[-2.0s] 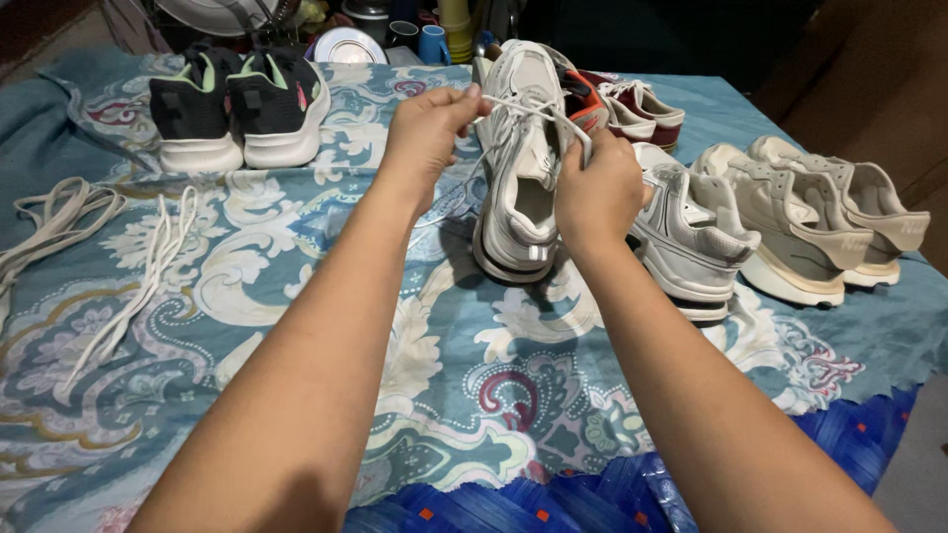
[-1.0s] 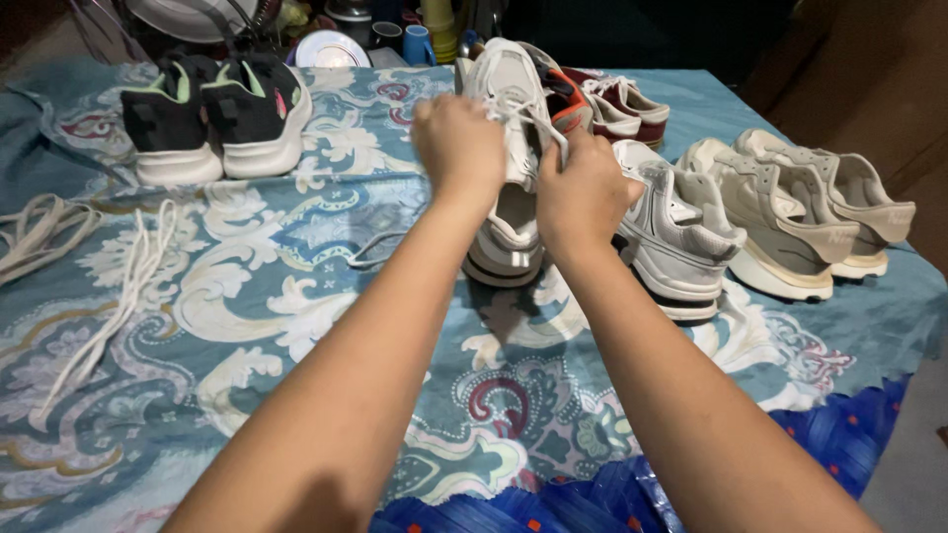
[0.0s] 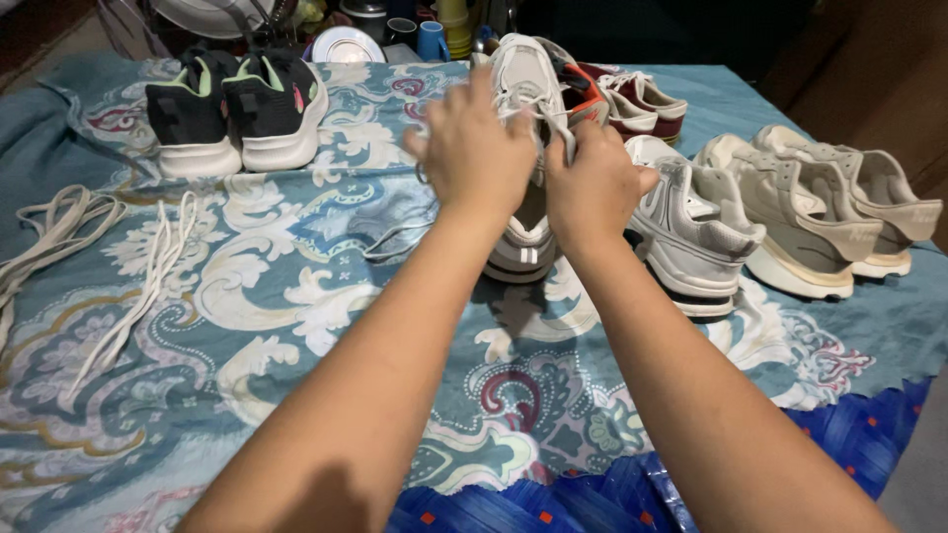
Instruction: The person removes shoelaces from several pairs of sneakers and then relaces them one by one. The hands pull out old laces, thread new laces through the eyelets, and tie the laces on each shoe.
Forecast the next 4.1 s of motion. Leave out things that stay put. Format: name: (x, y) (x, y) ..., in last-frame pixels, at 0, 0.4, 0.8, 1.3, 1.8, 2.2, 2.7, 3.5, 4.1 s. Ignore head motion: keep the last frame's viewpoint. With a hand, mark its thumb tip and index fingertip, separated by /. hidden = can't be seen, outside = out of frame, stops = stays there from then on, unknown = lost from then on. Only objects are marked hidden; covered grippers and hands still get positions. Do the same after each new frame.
white shoelace: (518, 104) (502, 102) (514, 114) (528, 99) (550, 104) (510, 112) stops
left hand: (520, 118)/(486, 88) (468, 104)/(464, 108) (536, 141)/(488, 132) (507, 128)/(498, 139) (493, 132)/(487, 144) (496, 132)/(488, 147) stops
right hand: (557, 140)/(572, 142) (573, 133)/(586, 128) (546, 128)/(537, 97) (550, 94)/(570, 72) (614, 90)/(614, 98) (528, 129)/(541, 118) stops

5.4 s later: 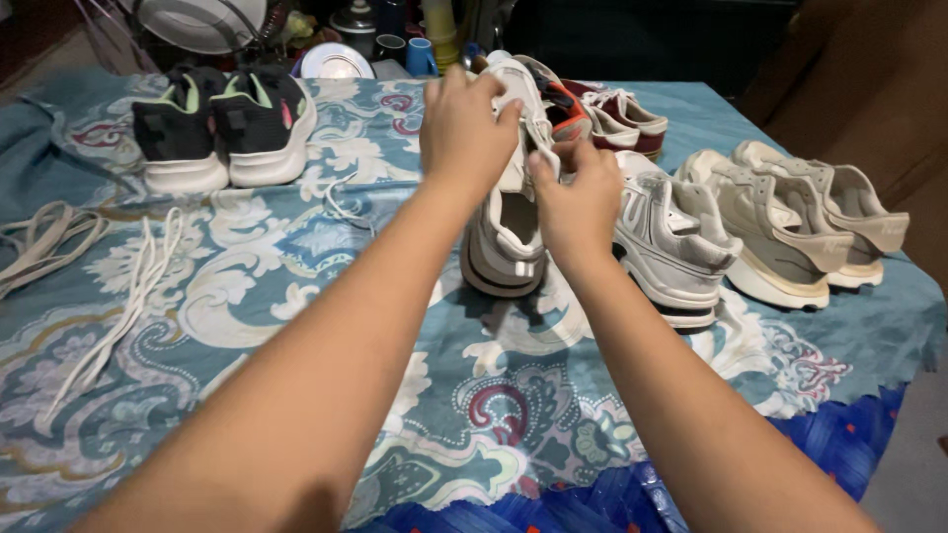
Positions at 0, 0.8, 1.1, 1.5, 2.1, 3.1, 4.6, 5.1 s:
white shoelace: (526, 126) (492, 130) (526, 119) (497, 128) (516, 123) (513, 126) (515, 126) (488, 122)
left hand: (514, 107)/(499, 98) (498, 98)/(508, 103) (524, 127)/(514, 118) (494, 95)/(496, 125) (500, 112)/(482, 107) (495, 105)/(486, 109) (492, 112)/(470, 117) (461, 103)/(445, 103)
right hand: (536, 162)/(556, 158) (552, 161)/(568, 149) (548, 160)/(561, 150) (554, 169)/(566, 151) stops

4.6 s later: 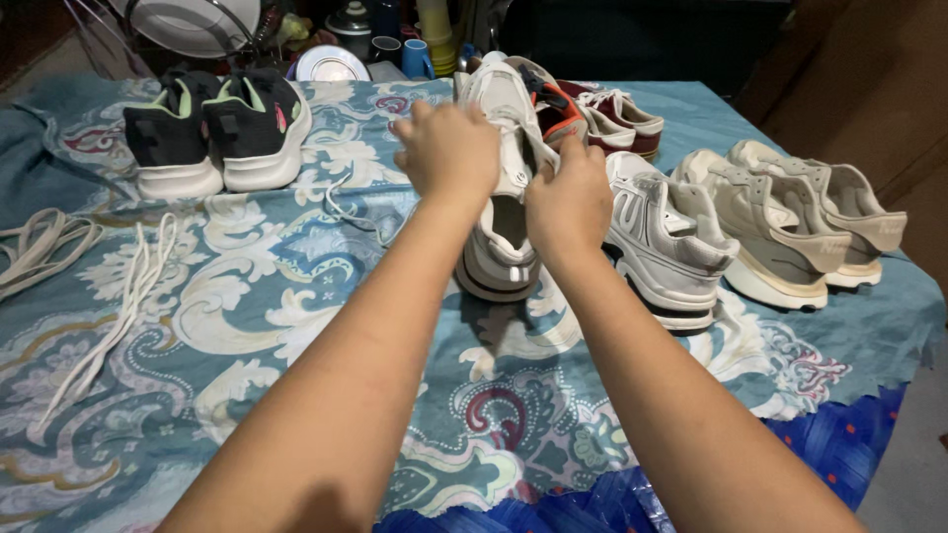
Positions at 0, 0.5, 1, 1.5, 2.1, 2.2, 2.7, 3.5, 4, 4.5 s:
white and silver sneaker: (505, 181) (497, 178) (500, 179) (510, 180) (502, 177) (499, 178) (492, 178) (499, 179) (484, 180) (498, 180)
white shoelace: (504, 124) (477, 121) (486, 126) (404, 179) (436, 194) (412, 198) (482, 127) (395, 115) (474, 129) (481, 132)
left hand: (481, 111)/(459, 116) (449, 102)/(433, 103) (453, 71)/(452, 92) (501, 115)/(488, 104) (324, 95)/(324, 102) (259, 111)/(260, 111) (473, 123)/(458, 123) (199, 122)/(208, 118) (460, 121)/(452, 107) (465, 112)/(447, 93)
right hand: (544, 167)/(556, 152) (538, 168)/(553, 144) (544, 167)/(556, 147) (544, 167)/(556, 148) (553, 163)/(568, 142) (546, 162)/(562, 142) (506, 123)/(517, 136) (517, 139)/(528, 143) (488, 136)/(509, 143) (510, 139)/(527, 146)

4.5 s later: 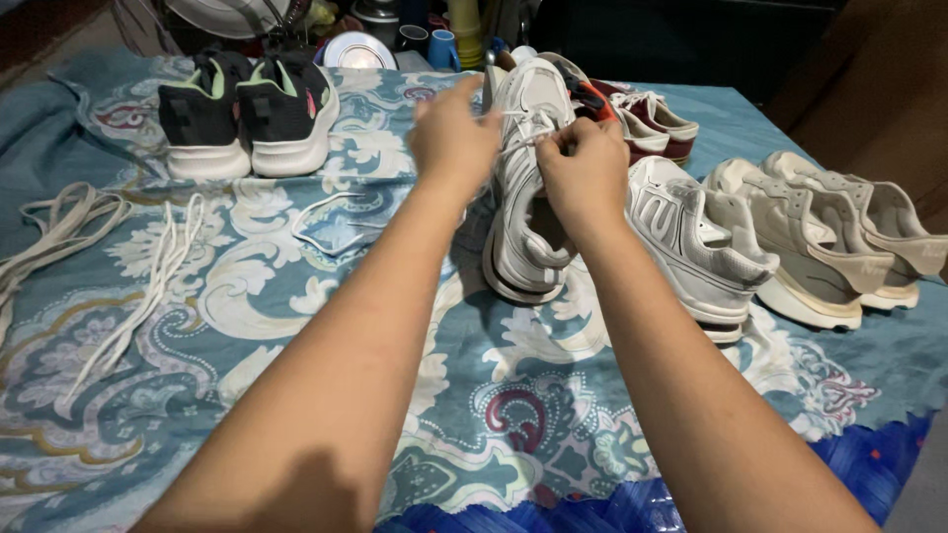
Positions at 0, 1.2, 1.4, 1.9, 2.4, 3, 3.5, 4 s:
white shoelace: (512, 130) (528, 115) (543, 112) (496, 119) (492, 122) (499, 113) (475, 114) (487, 110)
left hand: (498, 109)/(480, 89) (479, 113)/(477, 124) (477, 117)/(477, 128) (475, 107)/(482, 119) (445, 118)/(429, 111) (483, 115)/(467, 93) (391, 107)/(379, 109) (440, 107)/(440, 118)
right hand: (542, 140)/(559, 148) (606, 85)/(596, 98) (709, 96)/(699, 101) (512, 142)/(535, 145) (531, 137)/(556, 140) (527, 137)/(552, 139) (513, 138)/(537, 138) (517, 138)/(541, 140)

